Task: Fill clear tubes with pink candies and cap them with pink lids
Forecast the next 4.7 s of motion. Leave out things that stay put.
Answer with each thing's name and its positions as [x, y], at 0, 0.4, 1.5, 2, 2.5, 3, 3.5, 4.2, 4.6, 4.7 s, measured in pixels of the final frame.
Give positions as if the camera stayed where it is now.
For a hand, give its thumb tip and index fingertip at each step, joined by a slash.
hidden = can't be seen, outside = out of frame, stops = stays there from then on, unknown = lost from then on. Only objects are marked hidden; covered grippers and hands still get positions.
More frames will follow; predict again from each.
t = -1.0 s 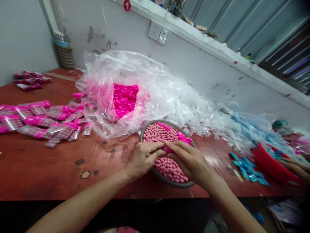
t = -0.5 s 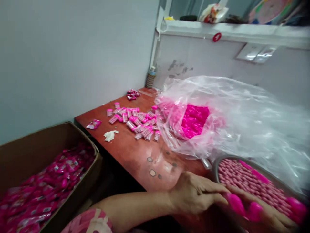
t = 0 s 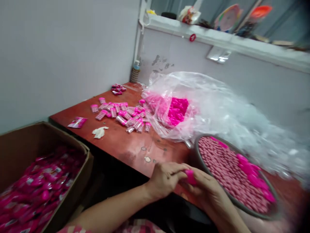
clear tube of pink candies with pink lid: [188, 176] [139, 123] hidden hidden hidden hidden hidden hidden hidden hidden
stack of clear empty tubes: hidden hidden hidden [239, 136] [279, 148] [255, 173] [250, 199] [234, 195] [217, 202] [225, 196]
left hand: [189, 173]/[196, 169] [141, 126]/[139, 120] unknown

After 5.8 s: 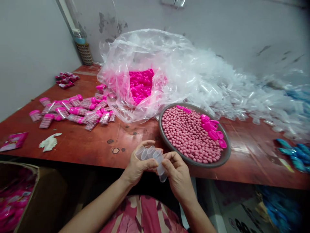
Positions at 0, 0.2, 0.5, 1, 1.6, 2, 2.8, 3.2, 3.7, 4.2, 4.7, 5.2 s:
stack of clear empty tubes: [154, 159] [150, 157] [148, 160] [141, 153] [142, 164] [140, 171] hidden hidden hidden hidden hidden hidden
clear tube of pink candies: hidden hidden hidden hidden hidden hidden hidden hidden hidden hidden [192, 127] [200, 127]
left hand: [159, 162]/[152, 144] [153, 156]/[146, 139] [149, 157]/[144, 141] [138, 147]/[140, 139] [135, 143]/[151, 148] [142, 152]/[151, 154] [187, 119]/[183, 112] [193, 112]/[192, 119] [211, 110]/[207, 108] [186, 126]/[187, 127] [189, 129]/[192, 127] [201, 128]/[203, 129]
right hand: [162, 158]/[165, 161] [160, 162]/[161, 161] [157, 168]/[160, 166] unknown

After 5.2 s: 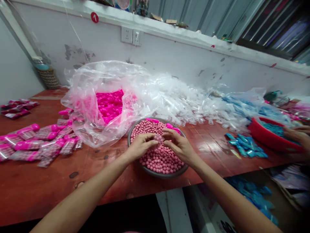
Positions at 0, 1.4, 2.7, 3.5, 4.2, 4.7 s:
clear tube of pink candies: [158, 140] [153, 134] [142, 149] [137, 160] [70, 151] [72, 155]
pink lid: hidden hidden [146, 142] [139, 156] [75, 145] [75, 149]
left hand: [159, 141]/[162, 142] [154, 133]/[156, 129] [138, 147]/[144, 142] [131, 156]/[136, 151] [66, 142]/[63, 140] [148, 144]/[149, 134]
right hand: [164, 142]/[161, 133] [180, 141]/[181, 140] [153, 149]/[146, 139] [132, 152]/[133, 150] [156, 145]/[153, 143] [161, 140]/[162, 137]

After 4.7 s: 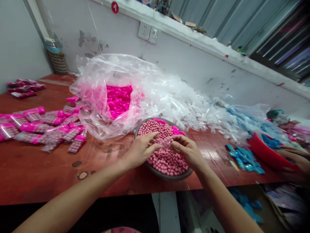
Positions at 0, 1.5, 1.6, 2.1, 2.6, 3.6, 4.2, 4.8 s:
clear tube of pink candies: [166, 143] [169, 142] [172, 144] [168, 152] [158, 152] [152, 155] [77, 136] [65, 149]
pink lid: hidden [178, 145] [180, 147] [172, 149] [161, 150] [155, 152] [86, 130] [72, 144]
left hand: [159, 144]/[160, 134] [169, 142]/[172, 141] [172, 144]/[176, 142] [169, 152]/[174, 151] [159, 150]/[163, 147] [150, 152]/[155, 145] [81, 134]/[80, 130] [159, 141]/[161, 132]
right hand: [172, 142]/[171, 139] [184, 148]/[180, 144] [183, 150]/[179, 145] [174, 153]/[172, 148] [163, 155]/[160, 149] [155, 150]/[154, 147] [167, 140]/[167, 138] [168, 141]/[168, 136]

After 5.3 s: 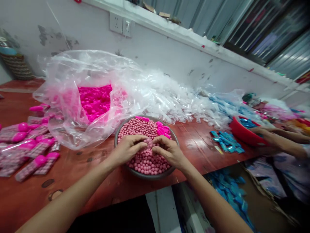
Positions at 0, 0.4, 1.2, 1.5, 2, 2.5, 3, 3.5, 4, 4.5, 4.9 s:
clear tube of pink candies: [149, 144] [139, 142] [140, 143] [142, 149] [135, 155] [126, 150] [122, 152] [29, 147] hidden hidden hidden
clear tube of pink candies: hidden hidden hidden hidden hidden hidden hidden [137, 139] [141, 141] [145, 143] [139, 139]
pink lid: hidden hidden [162, 127] [144, 141] [137, 149] [130, 142] [122, 144] [36, 139] hidden hidden hidden
left hand: [146, 143]/[150, 141] [140, 141]/[142, 138] [140, 145]/[145, 143] [142, 151]/[147, 147] [136, 157]/[140, 160] [124, 150]/[130, 144] [120, 151]/[125, 145] [30, 142]/[27, 139] [117, 138]/[119, 127] [141, 143]/[146, 140] [138, 137]/[140, 132]
right hand: [154, 148]/[153, 145] [171, 135]/[168, 134] [166, 133]/[165, 130] [147, 150]/[148, 146] [141, 158]/[139, 152] [129, 162]/[130, 138] [117, 163]/[122, 137] [148, 141]/[147, 138] [138, 139]/[136, 132] [147, 147]/[145, 142] [153, 142]/[153, 140]

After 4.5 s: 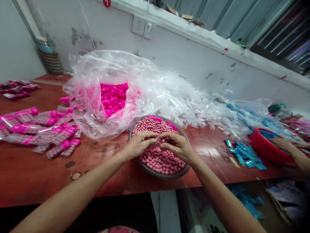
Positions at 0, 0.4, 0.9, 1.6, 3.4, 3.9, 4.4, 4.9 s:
clear tube of pink candies: [158, 142] [153, 137] [152, 138] [154, 145] [146, 149] hidden hidden hidden
pink lid: hidden [164, 142] [163, 142] [156, 141] [150, 145] hidden hidden hidden
stack of clear empty tubes: hidden hidden hidden hidden hidden hidden [186, 119] [178, 156]
left hand: [156, 140]/[161, 138] [154, 134]/[156, 130] [152, 136]/[154, 134] [151, 144]/[156, 142] [143, 147]/[147, 140] unknown
right hand: [161, 145]/[159, 139] [169, 141]/[168, 139] [167, 145]/[166, 140] [159, 144]/[156, 138] [152, 142]/[147, 140] [177, 118]/[178, 115] [186, 119]/[182, 120] [183, 156]/[184, 164]

